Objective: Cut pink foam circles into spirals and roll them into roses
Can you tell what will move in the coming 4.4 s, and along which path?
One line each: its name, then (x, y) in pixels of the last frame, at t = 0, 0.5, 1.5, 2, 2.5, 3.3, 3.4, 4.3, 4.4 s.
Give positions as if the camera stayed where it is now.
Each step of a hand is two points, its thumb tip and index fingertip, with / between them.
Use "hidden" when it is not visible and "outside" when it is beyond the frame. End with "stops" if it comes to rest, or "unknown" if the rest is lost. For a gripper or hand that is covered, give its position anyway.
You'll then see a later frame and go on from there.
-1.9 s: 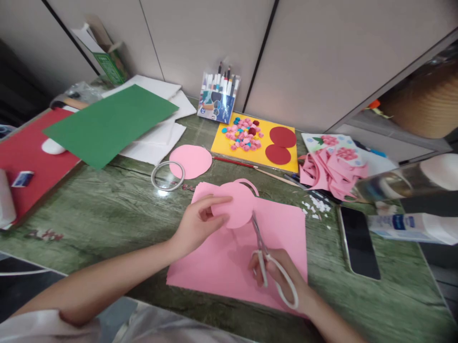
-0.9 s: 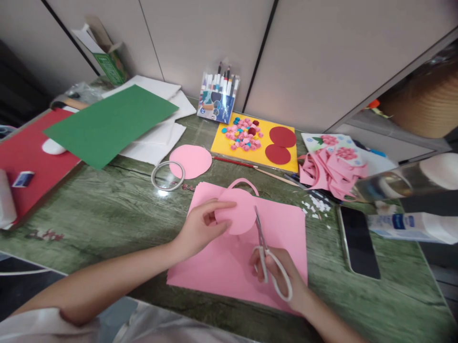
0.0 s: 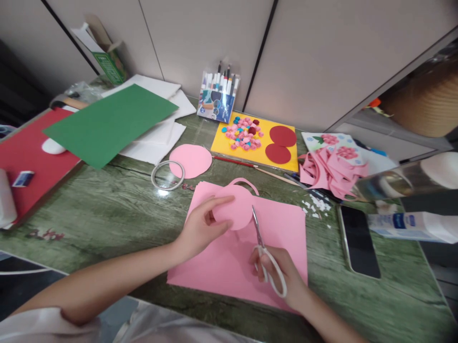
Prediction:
left hand: (229, 221)/(232, 199) (229, 226)/(237, 204) (229, 226)/(237, 208) stops

